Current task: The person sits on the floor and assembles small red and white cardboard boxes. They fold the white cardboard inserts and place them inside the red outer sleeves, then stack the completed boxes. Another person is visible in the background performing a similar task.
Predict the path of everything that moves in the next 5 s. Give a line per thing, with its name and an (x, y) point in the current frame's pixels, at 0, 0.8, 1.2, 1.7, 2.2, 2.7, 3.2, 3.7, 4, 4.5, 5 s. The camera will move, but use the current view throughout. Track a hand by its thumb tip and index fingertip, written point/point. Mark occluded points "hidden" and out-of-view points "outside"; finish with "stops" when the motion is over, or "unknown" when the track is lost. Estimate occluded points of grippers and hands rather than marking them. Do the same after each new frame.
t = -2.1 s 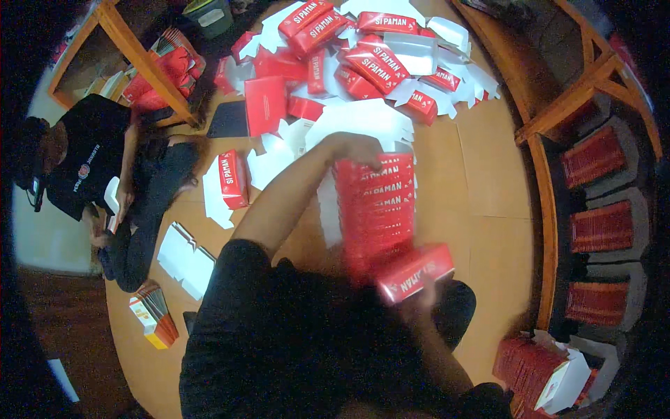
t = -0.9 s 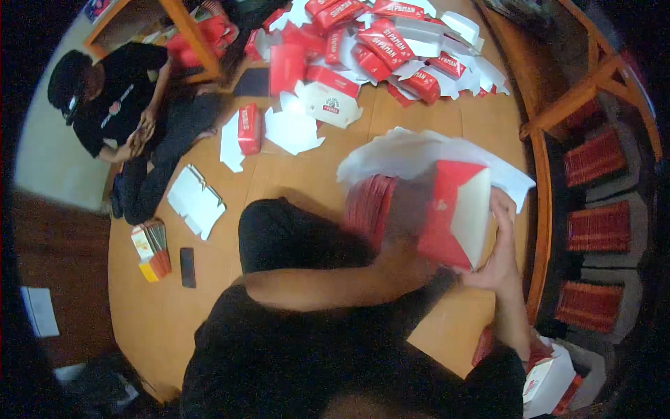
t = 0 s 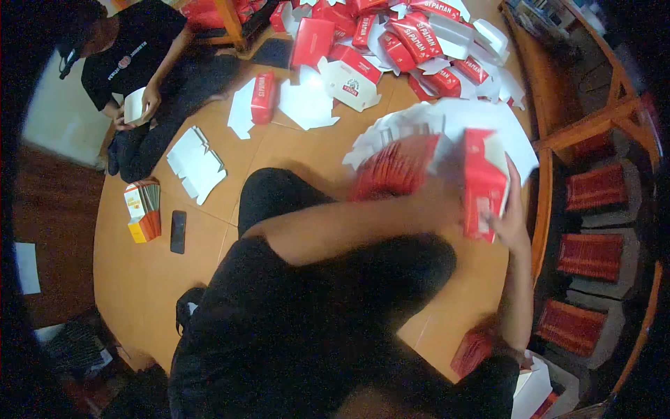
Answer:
stack of nested red and white boxes: (414, 162) (400, 162) (396, 158) (401, 165) (421, 165) (427, 170) (408, 170) (414, 177) (413, 179) (415, 178) (394, 172)
closed red box with cream lid: (485, 183) (462, 247) (462, 247) (462, 247) (462, 247) (462, 247) (462, 247) (462, 247) (461, 240) (527, 239) (413, 185)
left hand: (455, 220)/(452, 212) (415, 129)/(416, 125) (377, 174)/(372, 167) (381, 203)/(375, 198) (362, 171)/(378, 167) (358, 181)/(369, 177) (358, 166)/(359, 161) (366, 206)/(364, 195) (357, 207)/(360, 200) (361, 209)/(369, 199) (366, 212)/(376, 191)
right hand: (480, 206)/(504, 157) (466, 199)/(486, 180) (412, 123)/(411, 107) (434, 134)/(433, 133) (461, 147)/(456, 145) (424, 208)/(417, 197) (407, 218)/(405, 207) (481, 232)/(493, 221) (445, 250)/(466, 245) (486, 242)/(512, 235) (430, 228)/(427, 177)

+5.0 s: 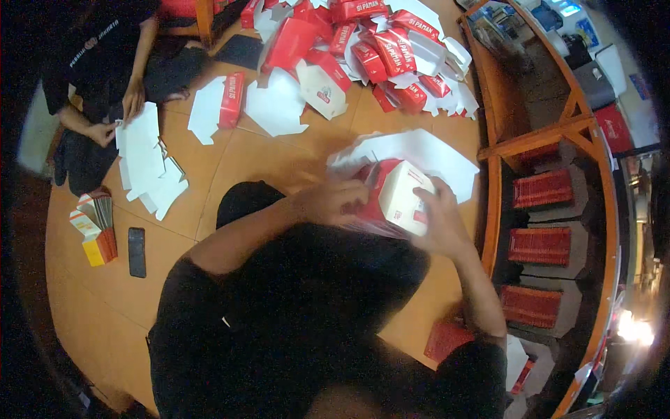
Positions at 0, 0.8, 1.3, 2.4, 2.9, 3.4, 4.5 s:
stack of nested red and white boxes: (382, 183) (376, 188) (375, 188) (369, 202) (372, 192) (380, 188) (381, 193)
closed red box with cream lid: (403, 196) (400, 200) (401, 199) (394, 205) (387, 192) (393, 195) (385, 182)
left hand: (356, 222)/(365, 202) (357, 217)/(358, 209) (359, 214)/(354, 208) (359, 203)/(367, 199) (354, 212)/(362, 204) stops
right hand: (417, 234)/(417, 189) (414, 234)/(415, 193) (415, 234)/(415, 193) (388, 237)/(385, 194) (377, 220)/(381, 171) (382, 209)/(394, 166) (417, 170)/(400, 170)

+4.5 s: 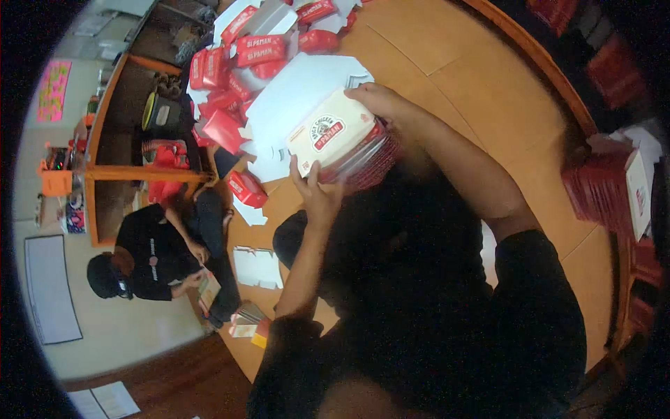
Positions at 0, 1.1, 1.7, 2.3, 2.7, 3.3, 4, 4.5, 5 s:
stack of nested red and white boxes: (340, 141) (367, 129) (394, 168) (369, 169) (383, 178) (449, 185) (366, 237) stops
closed red box with cream lid: (332, 133) (385, 117) (443, 177) (405, 130) (509, 116) (505, 128) (500, 140) (474, 181) (445, 177)
open red and white box: hidden hidden (291, 188) (290, 202) (285, 220) (265, 262) (281, 304) stops
left hand: (343, 179)/(313, 160) (345, 155)/(355, 147) (353, 233)/(325, 213) (328, 218)/(306, 213) (297, 234)/(306, 226) (255, 288)/(268, 286) (311, 302)/(286, 292) (350, 315)/(343, 301) (350, 301)/(349, 290)
right hand: (345, 92)/(346, 103) (380, 104)/(389, 109) (396, 113)/(405, 117) (379, 122)/(388, 125) (388, 124)/(393, 128) (406, 135)/(407, 140) (415, 146)/(413, 151) (421, 132)/(415, 143) (454, 136)/(439, 134)

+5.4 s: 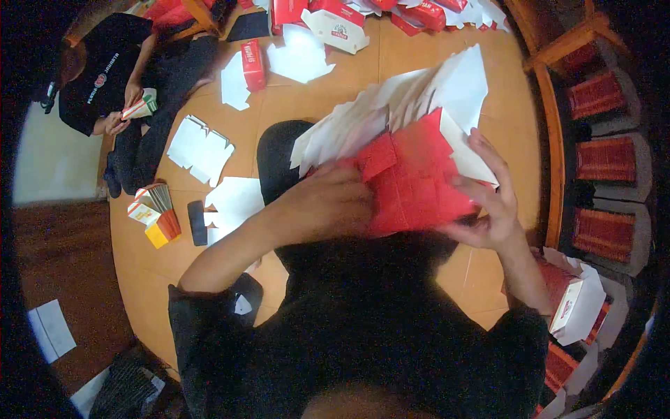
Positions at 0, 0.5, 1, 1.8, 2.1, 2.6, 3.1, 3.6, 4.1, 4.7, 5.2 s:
stack of nested red and white boxes: (393, 173) (394, 168) (384, 180) (383, 184) (385, 184) (380, 182) (377, 186) (372, 181) (373, 179) (374, 178) (374, 186)
closed red box with cream lid: (461, 155) (459, 148) (440, 155) (440, 170) (445, 170) (443, 166) (443, 170) (436, 167) (438, 169) (437, 165) (440, 175)
left hand: (351, 234)/(365, 221) (351, 229)/(362, 220) (355, 233)/(366, 225) (350, 219)/(367, 206) (346, 217)/(363, 208) (347, 212)/(362, 206) (346, 207)/(362, 200) (353, 226)/(366, 206) (356, 224)/(365, 217) (358, 212)/(366, 202) (349, 217)/(363, 202)
right hand: (439, 225)/(453, 179) (441, 211)/(447, 183) (436, 232)/(417, 182) (423, 235)/(398, 200) (419, 238)/(399, 211) (407, 228)/(384, 201) (406, 231)/(380, 205) (398, 225)/(382, 200) (404, 236)/(388, 211) (411, 238)/(391, 192) (402, 236)/(379, 194)

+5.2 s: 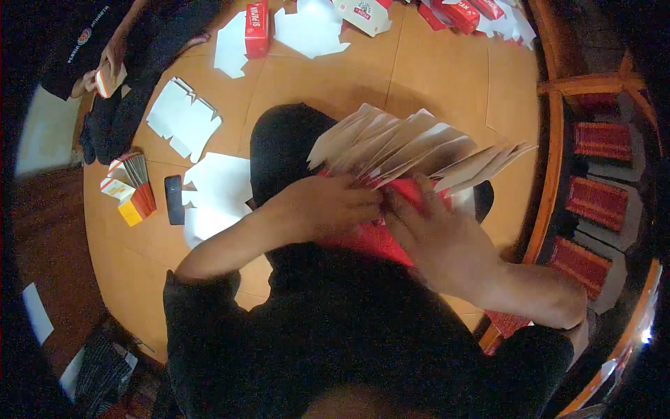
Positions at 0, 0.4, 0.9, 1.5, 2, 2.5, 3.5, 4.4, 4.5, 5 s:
stack of nested red and white boxes: (387, 199) (388, 196) (373, 190) (380, 209) (415, 142) (453, 81) (424, 110) (404, 101) (408, 100) (414, 91)
closed red box with cream lid: (461, 203) (461, 208) (446, 198) (446, 219) (471, 135) (473, 52) (429, 104) (410, 85) (413, 85) (419, 85)
left hand: (354, 228)/(372, 214) (360, 226)/(377, 212) (358, 257)/(364, 230) (303, 217)/(298, 204) (321, 146)/(345, 149) (403, 72)/(416, 84) (412, 83)/(399, 70) (390, 75)/(375, 67) (393, 74)/(379, 65) (308, 88)/(296, 70)
right hand: (410, 257)/(394, 211) (409, 251)/(397, 225) (392, 246)/(382, 222) (465, 180)/(470, 175) (518, 136)/(484, 128) (512, 70)/(486, 74) (459, 115)/(455, 100) (442, 103)/(442, 92) (444, 101)/(444, 92) (488, 126)/(490, 117)

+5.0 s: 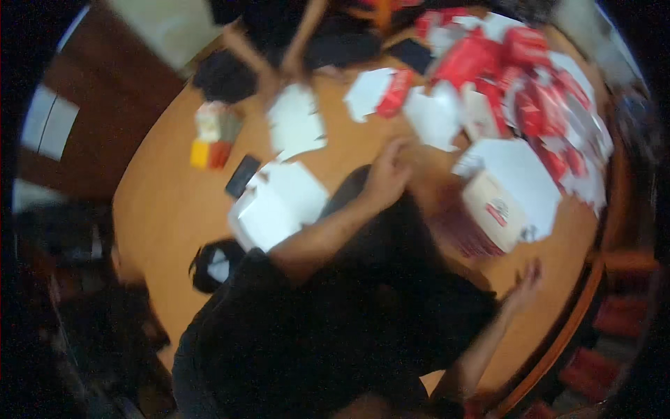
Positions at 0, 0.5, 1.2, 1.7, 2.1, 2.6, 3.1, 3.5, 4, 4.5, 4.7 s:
open red and white box: (276, 206) (281, 219) (354, 154) (372, 190) (369, 194) (347, 193) (365, 290) (376, 292) (369, 295) (411, 289) (417, 287)
left hand: (408, 167)/(407, 147) (237, 224)/(232, 220) (317, 214)/(305, 165) (365, 181)/(366, 161) (355, 207)/(359, 198) (302, 209)/(317, 205) (300, 267)/(288, 263) (334, 340)/(333, 330) (346, 345)/(338, 336) (354, 269)/(379, 249) (363, 280)/(385, 248)
right hand: (530, 267)/(535, 260) (412, 257)/(412, 255) (366, 192)/(372, 178) (402, 222)/(404, 214) (381, 226)/(386, 212) (431, 239)/(433, 221) (395, 303)/(396, 307) (394, 308)/(405, 311) (368, 338)/(376, 321) (459, 314)/(436, 299) (447, 322)/(428, 307)

